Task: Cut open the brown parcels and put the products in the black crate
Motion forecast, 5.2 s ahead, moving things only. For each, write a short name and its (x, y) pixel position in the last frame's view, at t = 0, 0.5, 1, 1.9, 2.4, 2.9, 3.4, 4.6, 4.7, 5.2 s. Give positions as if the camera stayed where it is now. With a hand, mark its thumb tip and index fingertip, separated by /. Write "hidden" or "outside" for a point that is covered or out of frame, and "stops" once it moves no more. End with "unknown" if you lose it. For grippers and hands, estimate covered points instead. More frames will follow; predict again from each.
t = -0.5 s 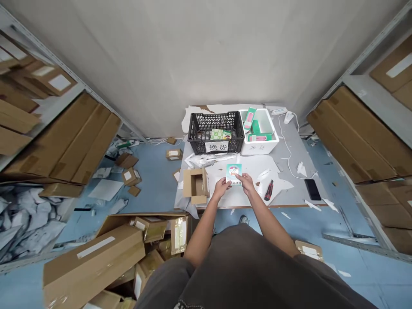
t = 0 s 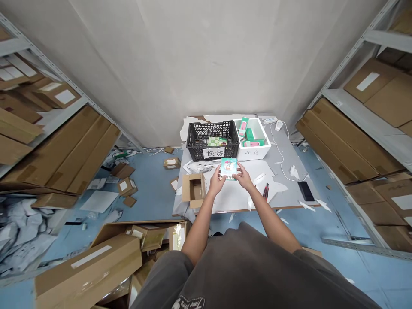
small teal and white product box: (229, 168) (226, 166) (225, 160) (227, 164) (224, 163) (228, 164) (229, 166) (219, 142) (222, 142) (226, 141)
left hand: (226, 176)/(221, 166) (224, 178)/(221, 162) (227, 174)/(227, 163) (224, 177)/(218, 160) (229, 176)/(222, 160) (232, 172)/(222, 160) (230, 173)/(224, 159) (217, 141)/(213, 128) (217, 143)/(213, 131) (225, 188)/(221, 179)
right hand: (233, 175)/(235, 163) (230, 174)/(234, 158) (227, 171)/(232, 157) (230, 178)/(231, 159) (229, 177)/(235, 156) (231, 170)/(237, 153) (232, 172)/(235, 156) (226, 142)/(227, 130) (228, 145)/(229, 134) (240, 187)/(241, 179)

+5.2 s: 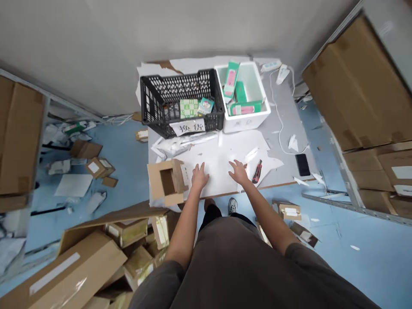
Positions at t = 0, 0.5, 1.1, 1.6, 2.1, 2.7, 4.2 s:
small open cardboard box: (168, 181) (168, 181) (168, 181) (176, 177) (176, 177) (187, 174) (330, 301)
clear plastic wrap: (218, 167) (218, 175) (168, 186) (173, 181) (179, 178) (188, 176) hidden
left hand: (208, 173)/(203, 162) (204, 186)/(205, 181) (165, 198)/(166, 189) (171, 199)/(169, 190) (176, 198)/(177, 193) (187, 193)/(190, 192) (299, 218)/(306, 207)
right hand: (227, 171)/(227, 160) (231, 176)/(229, 177) (179, 186)/(173, 180) (171, 189)/(167, 181) (172, 190)/(172, 181) (200, 192)/(196, 182) (343, 223)/(357, 210)

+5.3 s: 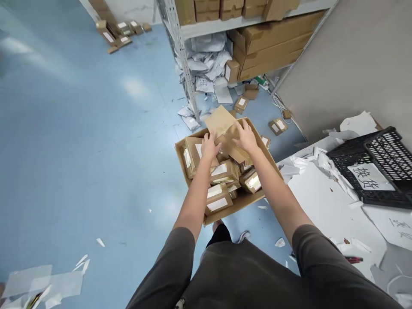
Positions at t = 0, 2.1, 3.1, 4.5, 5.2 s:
long brown parcel with white labels: (227, 133) (347, 207) (333, 203) (348, 193) (331, 198)
left hand: (221, 144)/(213, 131) (337, 211)/(351, 206) (316, 195)/(327, 188) (344, 191)/(349, 176) (327, 189)/(328, 179)

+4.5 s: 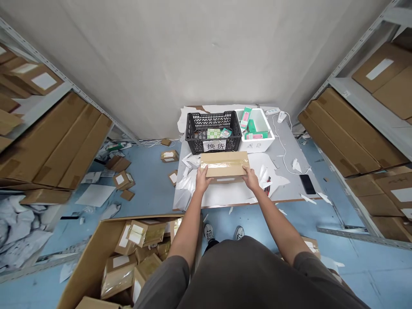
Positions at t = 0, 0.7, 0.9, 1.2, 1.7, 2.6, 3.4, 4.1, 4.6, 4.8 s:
long brown parcel with white labels: (225, 166) (227, 176) (227, 175) (227, 176) (224, 171) (224, 168) (225, 174) (226, 171) (220, 170) (220, 170)
left hand: (215, 178)/(207, 166) (213, 183)/(209, 175) (216, 195)/(209, 182) (214, 194)/(208, 182) (211, 175)/(203, 166) (209, 182)/(201, 171) (215, 196)/(208, 182) (218, 196)/(207, 183) (220, 194)/(205, 178) (218, 194)/(213, 179)
right hand: (243, 176)/(243, 167) (244, 176)/(244, 166) (244, 189)/(245, 177) (244, 192)/(245, 180) (245, 166)/(246, 159) (242, 178)/(245, 167) (240, 189)/(241, 174) (241, 185)/(245, 170) (230, 190)/(229, 176) (231, 190)/(230, 176)

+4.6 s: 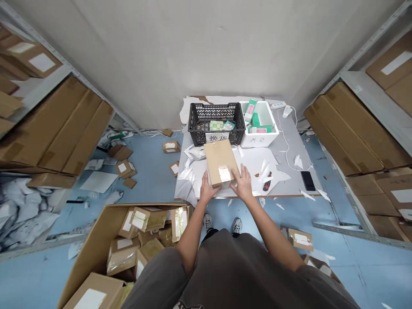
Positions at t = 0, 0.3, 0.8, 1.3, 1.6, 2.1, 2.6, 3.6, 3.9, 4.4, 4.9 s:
long brown parcel with white labels: (221, 162) (222, 162) (231, 162) (220, 172) (221, 171) (234, 164) (223, 161) (227, 171) (224, 173) (224, 171) (228, 164)
left hand: (220, 186)/(206, 170) (219, 186)/(214, 171) (220, 183)/(210, 170) (207, 191)/(199, 179) (212, 190)/(204, 175) (223, 187)/(212, 174) (213, 185)/(201, 169) unknown
right hand: (231, 183)/(230, 169) (231, 182)/(231, 168) (226, 184)/(222, 174) (217, 192)/(213, 180) (237, 189)/(239, 177) (243, 180)/(243, 167) (219, 183)/(214, 172) (215, 193)/(210, 179) (238, 188)/(239, 175) (242, 187)/(245, 175) (224, 189)/(216, 178)

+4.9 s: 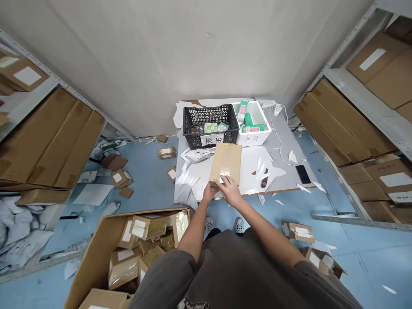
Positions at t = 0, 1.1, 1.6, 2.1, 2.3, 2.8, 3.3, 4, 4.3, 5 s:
long brown parcel with white labels: (226, 165) (226, 166) (222, 181) (210, 177) (213, 173) (211, 167) (214, 169) (218, 169) (217, 171) (218, 173)
red and black utility knife: (265, 180) (265, 180) (265, 180) (265, 180) (265, 180) (265, 180) (264, 180) (262, 163) (222, 161) (200, 164)
left hand: (221, 189)/(214, 178) (221, 184)/(217, 171) (206, 175)/(199, 170) (193, 171)/(183, 169) (199, 171)/(190, 165) (206, 166)/(199, 160) (208, 168)/(199, 163) (207, 172)/(194, 165) stops
right hand: (223, 189)/(215, 178) (232, 185)/(233, 171) (216, 165)/(214, 152) (199, 161)/(198, 154) (208, 162)/(206, 155) (274, 170)/(275, 162) (264, 181)/(267, 181) (260, 170)/(263, 165) (222, 163)/(224, 160) (204, 170)/(199, 161)

